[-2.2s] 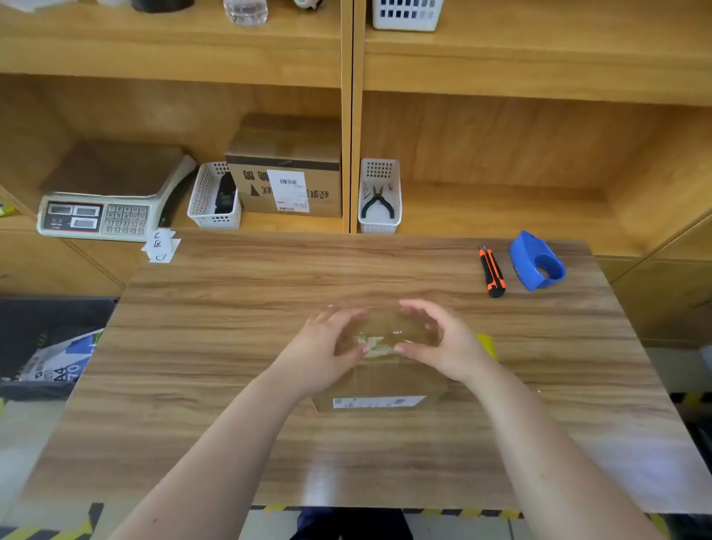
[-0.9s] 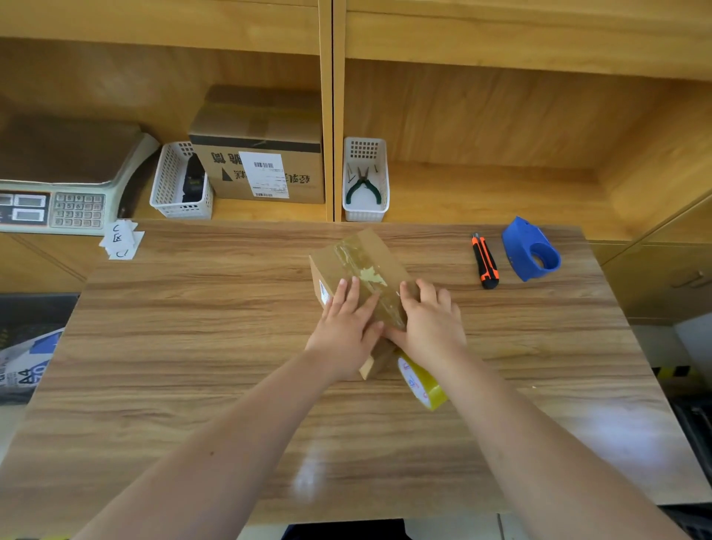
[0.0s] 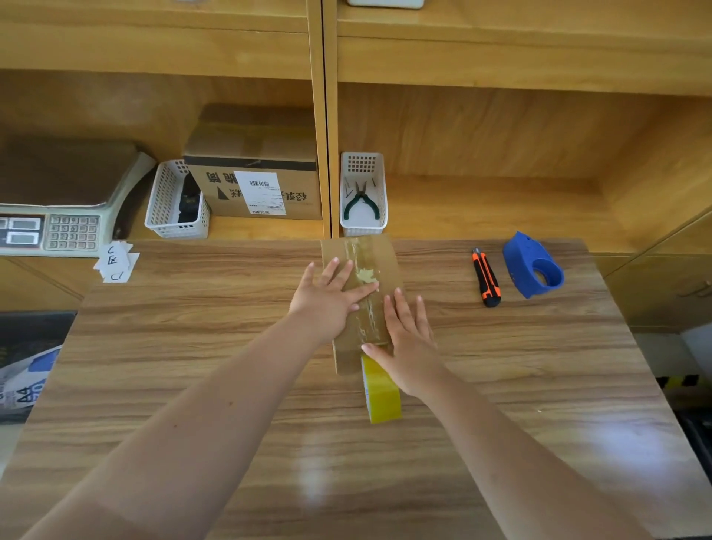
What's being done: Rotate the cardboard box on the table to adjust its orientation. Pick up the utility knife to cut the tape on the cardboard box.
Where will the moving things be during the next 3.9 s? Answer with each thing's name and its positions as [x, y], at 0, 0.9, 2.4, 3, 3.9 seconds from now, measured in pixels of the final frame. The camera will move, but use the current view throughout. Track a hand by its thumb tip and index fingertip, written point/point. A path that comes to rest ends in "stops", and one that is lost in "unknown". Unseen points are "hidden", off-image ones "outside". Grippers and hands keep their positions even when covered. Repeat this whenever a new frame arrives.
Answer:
small taped cardboard box: [364, 298] [363, 283] [365, 299] stops
orange and black utility knife: [486, 278] [486, 278] [485, 278] [472, 292] [439, 339]
left hand: [348, 301]/[375, 274] [390, 292]/[390, 269] [442, 303]/[450, 290] [444, 317]/[443, 295] [345, 373]/[340, 364]
right hand: [364, 342]/[390, 294] [402, 310]/[404, 282] [478, 289]/[488, 288] [472, 304]/[464, 300] [446, 349]/[439, 343]

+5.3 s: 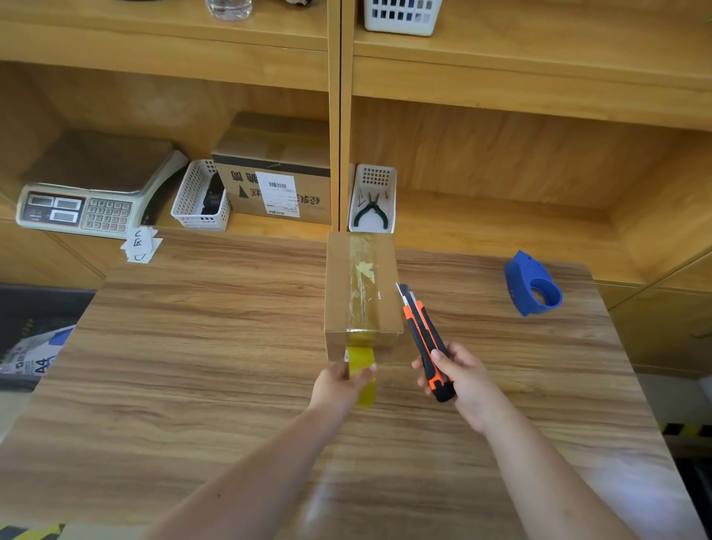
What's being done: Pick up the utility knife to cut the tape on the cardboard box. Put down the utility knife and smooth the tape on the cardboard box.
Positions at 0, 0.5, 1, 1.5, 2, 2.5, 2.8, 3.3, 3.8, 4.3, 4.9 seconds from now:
yellow tape roll: [362, 376] [366, 390] [373, 400] [375, 401] [360, 415] [344, 414] [344, 419] stops
orange and black utility knife: [426, 343] [424, 343] [419, 354] [418, 351] [423, 378] [403, 418] [402, 422] [408, 436] stops
left hand: [375, 372]/[366, 380] [371, 401]/[369, 390] [379, 400]/[377, 390] [380, 403]/[378, 393] [363, 434]/[362, 418] [330, 443]/[352, 423] [335, 449]/[354, 426] [334, 371]/[303, 315] [367, 358]/[353, 301] [355, 329]/[355, 286] [348, 341]/[353, 291]
right hand: [431, 352]/[421, 347] [432, 354]/[436, 358] [431, 358]/[438, 356] [430, 355]/[436, 348] [436, 387]/[438, 379] [415, 434]/[415, 423] [413, 433]/[417, 431] [402, 381]/[427, 329] [362, 352]/[376, 296] [357, 326]/[371, 298] [361, 338]/[373, 299]

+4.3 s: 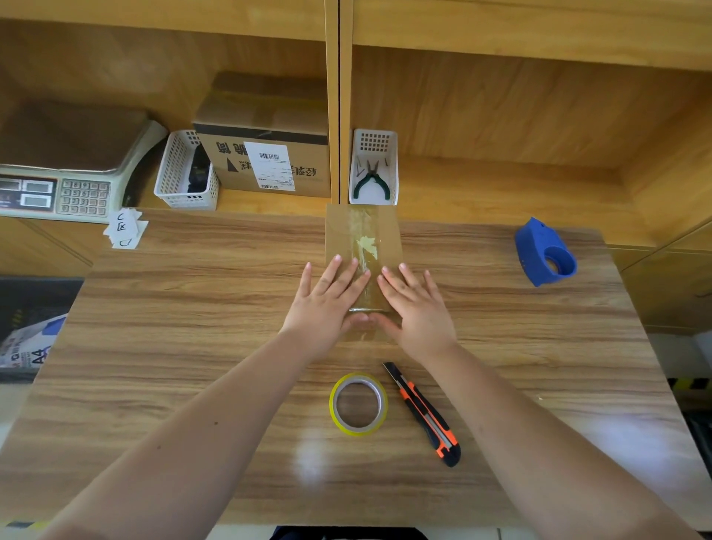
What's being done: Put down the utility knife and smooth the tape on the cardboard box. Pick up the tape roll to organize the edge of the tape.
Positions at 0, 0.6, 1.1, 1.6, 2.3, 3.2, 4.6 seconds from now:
yellow tape roll: [358, 404] [358, 404] [358, 404] [358, 404] [358, 404] [352, 395] [366, 386]
left hand: [368, 314]/[365, 266] [359, 324]/[362, 271] [369, 314]/[362, 256] [353, 320]/[366, 259] [351, 406]/[362, 354] [356, 432]/[381, 365] [384, 408]/[378, 355]
right hand: [371, 311]/[382, 278] [372, 320]/[383, 279] [369, 320]/[375, 271] [381, 324]/[375, 268] [375, 436]/[385, 377] [374, 419]/[374, 422] [373, 374]/[378, 368]

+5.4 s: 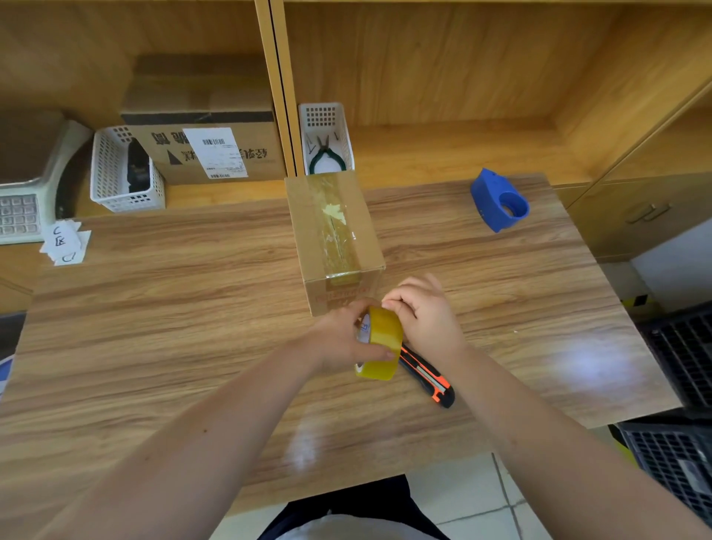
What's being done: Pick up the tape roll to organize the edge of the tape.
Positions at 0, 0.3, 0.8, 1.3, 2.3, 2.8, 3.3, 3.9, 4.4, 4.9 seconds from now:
yellow tape roll: [379, 343] [376, 351] [375, 338] [365, 339] [380, 350] [395, 340] [403, 339] [406, 335] [401, 338] [408, 339]
left hand: [393, 357]/[382, 311] [388, 335]/[379, 331] [383, 339]/[373, 301] [365, 293]/[373, 310] [376, 290]/[386, 309] [381, 293]/[393, 300] [400, 302]/[379, 280] [395, 295]/[390, 291] [391, 293]/[385, 289] [388, 287]/[389, 291]
right hand: [391, 301]/[387, 308] [382, 284]/[380, 289] [376, 286]/[367, 282] [378, 276]/[376, 247] [391, 301]/[386, 284] [400, 292]/[395, 283] [404, 294]/[400, 290] [402, 289]/[403, 289] [397, 288]/[395, 287] [400, 286]/[397, 289]

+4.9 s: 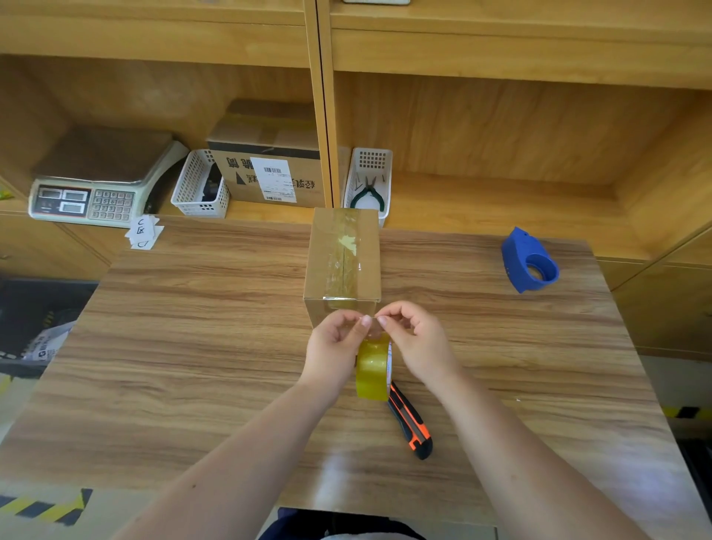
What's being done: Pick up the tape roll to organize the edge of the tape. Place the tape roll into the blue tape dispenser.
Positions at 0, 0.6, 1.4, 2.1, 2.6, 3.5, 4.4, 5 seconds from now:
yellow tape roll: [374, 369] [369, 360] [379, 343] [407, 329] [414, 312] [446, 274] [517, 248] [550, 244]
left hand: [368, 316]/[370, 321] [358, 309]/[341, 296] [385, 347]/[365, 294] [405, 350]/[405, 292] [409, 347]/[398, 269] [440, 298]/[450, 216] [521, 269]/[527, 197] [553, 262]/[543, 211]
right hand: [380, 318]/[375, 320] [372, 320]/[371, 320] [388, 313]/[389, 314] [423, 340]/[428, 308] [428, 338]/[443, 296] [439, 306]/[479, 256] [517, 271]/[549, 229] [547, 263]/[581, 233]

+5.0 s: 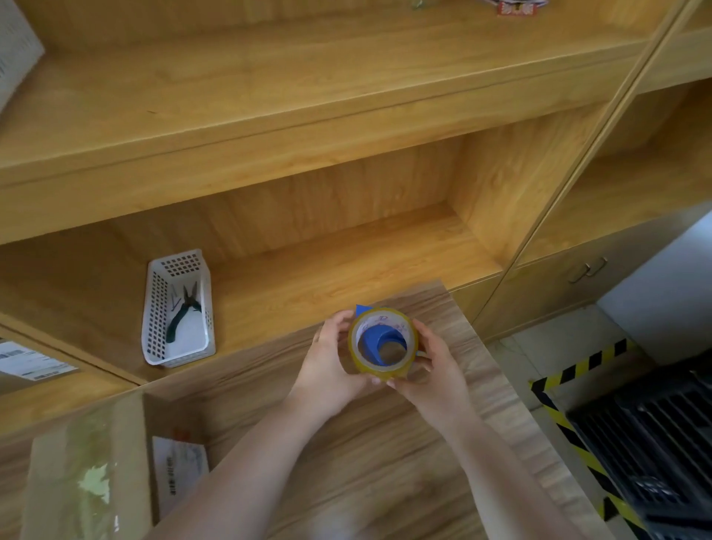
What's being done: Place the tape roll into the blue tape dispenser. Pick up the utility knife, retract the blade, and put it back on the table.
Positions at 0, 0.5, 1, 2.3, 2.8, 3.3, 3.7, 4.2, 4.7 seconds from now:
yellow tape roll: [383, 344] [410, 330] [434, 319] [438, 329] stops
left hand: [386, 382]/[357, 312] [405, 358]/[387, 303] [423, 340]/[411, 294] [405, 298]/[415, 298] [348, 385]/[362, 362] [272, 465]/[290, 438] outside/[272, 523] outside outside
right hand: [382, 382]/[406, 325] [406, 358]/[432, 310] [429, 345]/[454, 309] [434, 359]/[451, 328] [412, 400]/[422, 378] [346, 480]/[355, 446] outside/[301, 534] outside outside

